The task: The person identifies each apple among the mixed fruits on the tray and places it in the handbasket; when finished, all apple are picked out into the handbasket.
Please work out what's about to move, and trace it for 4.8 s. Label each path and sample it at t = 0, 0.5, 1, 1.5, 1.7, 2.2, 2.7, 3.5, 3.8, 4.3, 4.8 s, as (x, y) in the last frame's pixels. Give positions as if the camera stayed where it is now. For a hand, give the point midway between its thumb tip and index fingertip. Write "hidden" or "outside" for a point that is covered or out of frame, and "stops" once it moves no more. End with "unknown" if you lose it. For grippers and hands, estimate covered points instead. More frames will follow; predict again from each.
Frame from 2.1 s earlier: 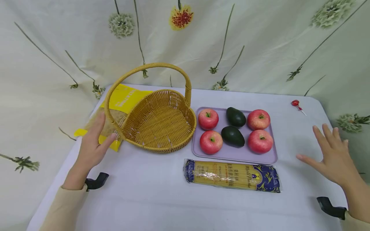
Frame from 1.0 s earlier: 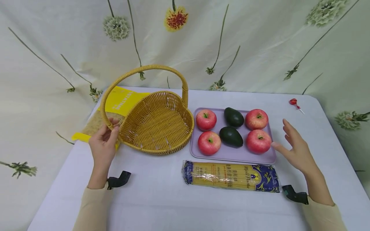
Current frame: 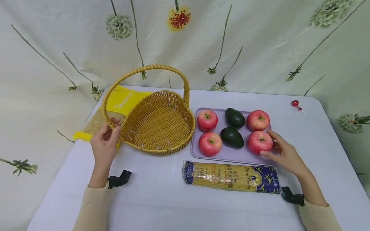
red apple: (260, 142) (260, 142) (262, 143) (273, 139) (272, 132) (237, 115) (183, 107) (147, 112) (146, 114) (147, 116) (147, 117)
right hand: (256, 140) (253, 141) (255, 142) (267, 139) (266, 132) (231, 114) (177, 107) (141, 112) (140, 113) (141, 115) (142, 115)

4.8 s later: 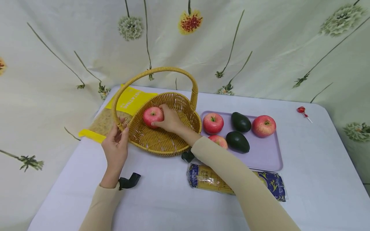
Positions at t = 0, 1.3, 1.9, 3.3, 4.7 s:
right hand: (148, 115) (191, 121) (240, 114) (266, 118) (258, 123)

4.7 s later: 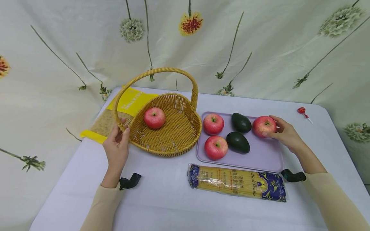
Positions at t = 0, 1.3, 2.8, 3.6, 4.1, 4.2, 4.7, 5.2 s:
red apple: (264, 126) (256, 120) (172, 109) stops
right hand: (258, 124) (251, 116) (166, 106) (166, 108) (166, 108) (166, 108) (169, 107) (198, 116)

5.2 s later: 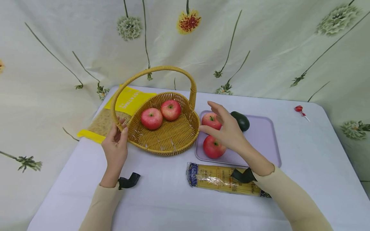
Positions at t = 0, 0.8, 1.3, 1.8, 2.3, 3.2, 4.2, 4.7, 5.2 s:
red apple: (214, 148) (214, 148) (214, 148) (214, 148) (214, 148) (216, 145) (215, 146) (218, 140) (207, 130)
right hand: (197, 115) (220, 130) (216, 134) (212, 137) (211, 139) (206, 143) (206, 144) (208, 139) (198, 128)

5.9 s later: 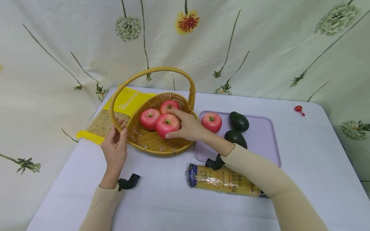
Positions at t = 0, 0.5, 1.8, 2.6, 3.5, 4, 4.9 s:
red apple: (168, 126) (159, 133) (157, 138) stops
right hand: (158, 122) (150, 131) (163, 127) (194, 119) (205, 114) (203, 115) (203, 118)

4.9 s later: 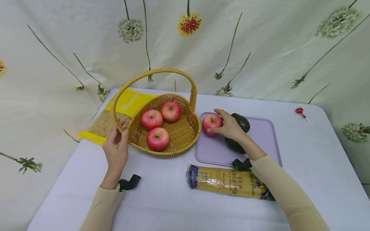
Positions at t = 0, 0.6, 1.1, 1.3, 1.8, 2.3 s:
red apple: (212, 124) (212, 124) (218, 119) (218, 117) (197, 118) (180, 122)
right hand: (204, 119) (203, 121) (209, 116) (209, 114) (188, 115) (171, 120)

